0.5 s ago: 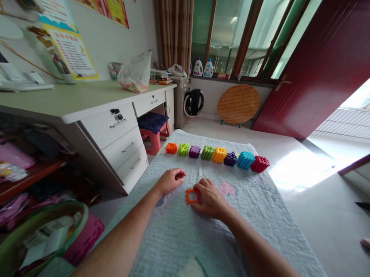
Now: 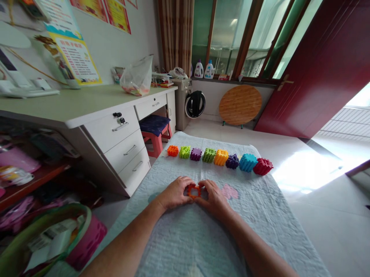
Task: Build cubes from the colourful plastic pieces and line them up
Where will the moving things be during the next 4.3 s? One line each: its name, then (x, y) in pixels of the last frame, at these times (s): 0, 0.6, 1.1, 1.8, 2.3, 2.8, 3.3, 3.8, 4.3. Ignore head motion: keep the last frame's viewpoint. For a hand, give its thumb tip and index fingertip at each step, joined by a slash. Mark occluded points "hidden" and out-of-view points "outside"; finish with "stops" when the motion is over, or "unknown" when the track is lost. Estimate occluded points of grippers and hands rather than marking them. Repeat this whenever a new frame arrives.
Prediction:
orange plastic frame piece: (194, 192) (172, 147) (173, 146) (175, 147) (174, 148) (174, 148) (174, 148) (174, 148) hidden
left hand: (195, 202)/(198, 188) (168, 154)/(174, 144) (168, 151)/(176, 142) (170, 156)/(176, 150) (169, 156)/(168, 137) (186, 184)/(188, 170) (189, 188)/(196, 185) (190, 189)/(196, 185) (172, 146)/(169, 144)
right hand: (195, 199)/(198, 189) (201, 193)/(200, 185) (204, 192)/(200, 185) stops

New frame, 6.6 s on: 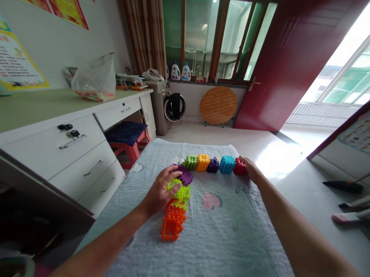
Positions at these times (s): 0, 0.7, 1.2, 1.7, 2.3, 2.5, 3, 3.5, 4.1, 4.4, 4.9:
stack of orange pieces: (173, 222) (170, 218) (171, 214) (171, 214) hidden hidden hidden hidden hidden hidden hidden
stack of lime green pieces: (179, 193) (189, 207) (177, 217) (177, 217) (175, 223) (172, 222) (163, 217) (160, 217) hidden hidden hidden
stack of green pieces: (190, 162) (190, 162) (188, 160) (187, 169) (184, 180) (184, 180) hidden hidden hidden hidden hidden
stack of yellow pieces: (202, 162) (202, 162) (199, 162) (198, 167) (197, 171) (195, 172) (181, 201) (188, 205) (183, 188) hidden hidden
stack of dark purple pieces: (213, 165) (213, 165) (210, 165) (207, 171) (207, 178) (207, 178) hidden hidden hidden hidden hidden
stack of blue pieces: (227, 165) (217, 175) (216, 177) (209, 185) (206, 203) (206, 203) hidden hidden hidden hidden hidden
stack of red pieces: (240, 167) (210, 204) (219, 213) (219, 213) (219, 213) (219, 213) (219, 213) (227, 215) hidden hidden hidden
pile of mixed colourful pieces: hidden hidden hidden (193, 204) (196, 207) (193, 208) (193, 215) (188, 219) stops
left hand: (178, 184)/(181, 174) (195, 216)/(203, 203) (192, 162)/(189, 153) (189, 178)/(195, 165) outside/(181, 209) outside/(180, 215) (171, 231)/(164, 195) (165, 257)/(154, 203) (182, 229)/(182, 200) (187, 212)/(185, 195) (175, 248)/(173, 191)
right hand: (237, 157)/(235, 161) (214, 195)/(212, 194) (220, 165)/(223, 162) (208, 178)/(206, 173) (199, 161)/(203, 154) (192, 168)/(195, 163) (179, 199)/(173, 197) (219, 226)/(216, 182) (203, 223)/(195, 199) (210, 204)/(209, 192) (214, 246)/(212, 189)

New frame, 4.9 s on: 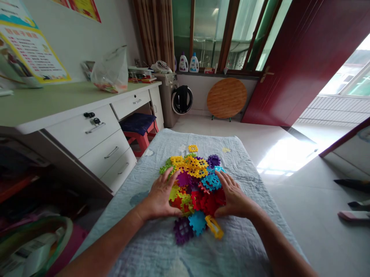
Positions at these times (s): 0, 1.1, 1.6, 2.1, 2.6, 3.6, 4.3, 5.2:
pile of mixed colourful pieces: (194, 192) (191, 191) (190, 190) (190, 193) (193, 198) (192, 203) (199, 201) (195, 197)
left hand: (181, 214)/(181, 171) (185, 172)/(185, 163) (187, 164)/(186, 153) (187, 179)/(192, 171) (167, 208)/(169, 180) (178, 176)/(176, 170) (186, 220)/(187, 178) (194, 192)/(190, 168)
right hand: (215, 216)/(215, 172) (210, 177)/(210, 174) (194, 175)/(194, 154) (202, 181)/(196, 168) (207, 165)/(204, 165) (194, 169)/(190, 166) (219, 210)/(222, 171) (202, 196)/(201, 169)

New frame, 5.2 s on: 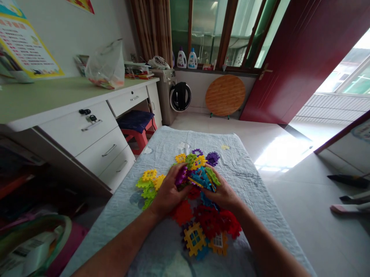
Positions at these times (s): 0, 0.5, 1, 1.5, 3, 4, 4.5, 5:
pile of mixed colourful pieces: (195, 194) (195, 199) (191, 201) (194, 196) (195, 199) (197, 212) (196, 206) (193, 211)
left hand: (194, 189)/(190, 165) (167, 201)/(165, 173) (171, 218)/(170, 177) (188, 190)/(180, 166) (176, 167)/(182, 162) (189, 181)/(194, 166) (192, 274)/(202, 218) (184, 237)/(187, 194)
right hand: (202, 193)/(201, 166) (218, 199)/(217, 170) (219, 227)/(212, 186) (208, 199)/(201, 181) (205, 154)/(202, 158) (198, 175)/(191, 169) (205, 170)/(204, 168) (206, 191)/(202, 173)

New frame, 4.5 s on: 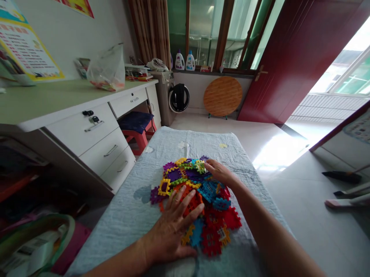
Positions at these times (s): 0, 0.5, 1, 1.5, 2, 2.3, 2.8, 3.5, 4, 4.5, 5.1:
pile of mixed colourful pieces: (197, 199) (194, 201) (193, 197) (191, 194) (192, 197) (193, 201) (194, 202) (191, 202) stops
left hand: (194, 257)/(202, 208) (186, 225)/(188, 187) (169, 181)/(170, 172) (169, 162)/(170, 157) (182, 168)/(187, 167) (180, 174)/(184, 167) (181, 177)/(182, 164) (165, 172)/(167, 169) (168, 176)/(173, 171) (172, 183)/(174, 171) (171, 181)/(172, 172)
right hand: (204, 165)/(204, 165) (206, 183)/(201, 168) (219, 233)/(218, 190) (222, 175)/(219, 172) (197, 161)/(194, 157) (208, 156)/(200, 151) (198, 171)/(190, 164) (205, 184)/(201, 169) (190, 186)/(181, 168) (214, 189)/(207, 185) (208, 179)/(206, 162)

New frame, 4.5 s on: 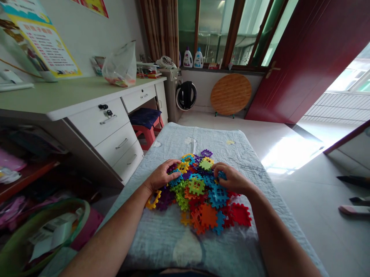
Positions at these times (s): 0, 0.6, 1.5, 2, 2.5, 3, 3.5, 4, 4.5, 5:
pile of mixed colourful pieces: (198, 194) (198, 193) (196, 192) (194, 191) (195, 194) (196, 195) (199, 190) (197, 185) (198, 186) (195, 189)
left hand: (180, 174)/(182, 163) (179, 172)/(180, 164) (180, 171)/(181, 163) (179, 169)/(181, 161) (179, 169)/(181, 161) (179, 168)/(179, 159) (187, 179)/(189, 163) (212, 227)/(217, 221) (202, 206)/(210, 197) (172, 155)/(174, 155)
right hand: (222, 181)/(215, 177) (216, 170)/(214, 155) (206, 182)/(198, 173) (204, 187)/(190, 171) (204, 202)/(201, 168) (208, 171)/(204, 164) (223, 163)/(219, 160) (217, 170)/(216, 170) (222, 167)/(221, 169) (209, 180)/(207, 173)

